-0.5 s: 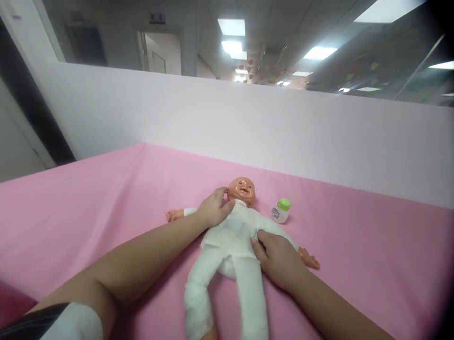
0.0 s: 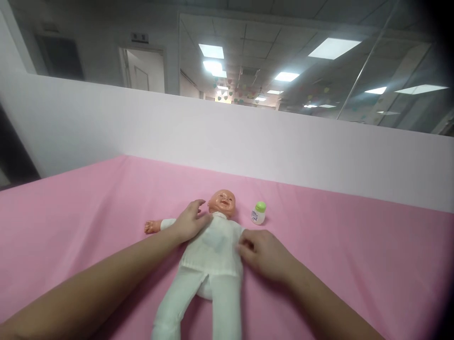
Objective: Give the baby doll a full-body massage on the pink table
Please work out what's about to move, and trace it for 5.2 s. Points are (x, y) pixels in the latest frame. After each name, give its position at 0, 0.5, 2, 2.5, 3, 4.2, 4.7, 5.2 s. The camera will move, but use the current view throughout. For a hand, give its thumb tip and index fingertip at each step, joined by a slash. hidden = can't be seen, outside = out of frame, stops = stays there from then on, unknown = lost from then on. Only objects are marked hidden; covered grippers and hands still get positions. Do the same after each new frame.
left hand: (210, 213)/(206, 201) (227, 190)/(224, 188) (223, 195)/(220, 189) stops
right hand: (239, 244)/(245, 253) (229, 190)/(229, 187) (226, 195)/(230, 190) (230, 195)/(231, 190) (228, 200)/(231, 190) (226, 199)/(231, 190) (230, 195)/(232, 193) (229, 199)/(231, 191)

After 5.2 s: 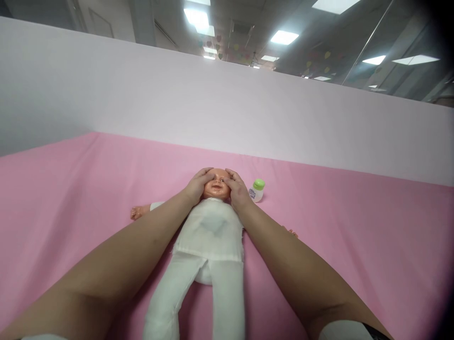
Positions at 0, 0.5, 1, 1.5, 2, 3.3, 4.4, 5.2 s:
baby doll with white cloth body: (211, 234) (210, 235) (211, 233) (211, 235) (212, 235) (211, 234) (212, 221) (213, 220)
left hand: (215, 174)/(214, 170) (217, 175)/(216, 171) (212, 173)/(213, 169) (218, 178)/(214, 173) (214, 174)/(215, 172) (215, 190)/(215, 168) (217, 176)/(211, 164) (213, 173)/(209, 164)

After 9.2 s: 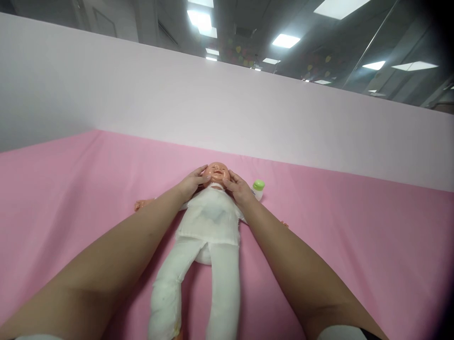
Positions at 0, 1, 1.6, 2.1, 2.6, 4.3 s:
right hand: (222, 177)/(222, 169) (223, 176)/(221, 169) (218, 180)/(228, 169) (228, 176)/(226, 169) (251, 192)/(251, 176) (198, 225)/(205, 186)

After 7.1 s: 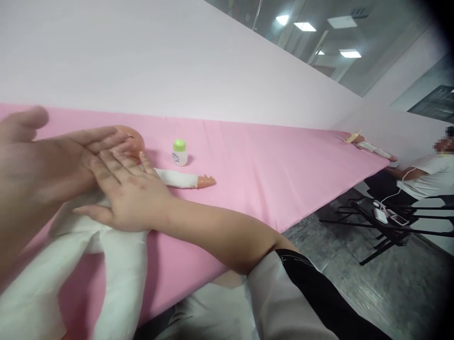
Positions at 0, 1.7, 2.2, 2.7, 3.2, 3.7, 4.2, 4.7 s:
right hand: (78, 211)/(89, 163) (99, 250)/(76, 228) (124, 190)/(117, 177) (140, 177)/(129, 169) (102, 226)/(81, 213) (83, 289)/(60, 255) (143, 178)/(136, 179) (147, 177)/(143, 183)

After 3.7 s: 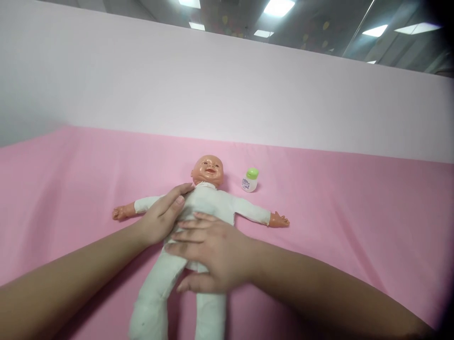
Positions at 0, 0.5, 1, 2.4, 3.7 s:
left hand: (183, 198)/(191, 186) (195, 228)/(205, 209) (206, 270)/(226, 233) (187, 201)/(193, 192) (182, 195)/(180, 205)
right hand: (178, 289)/(168, 249) (220, 195)/(213, 194) (221, 194)/(216, 198) (210, 213)/(202, 198) (183, 299)/(166, 274)

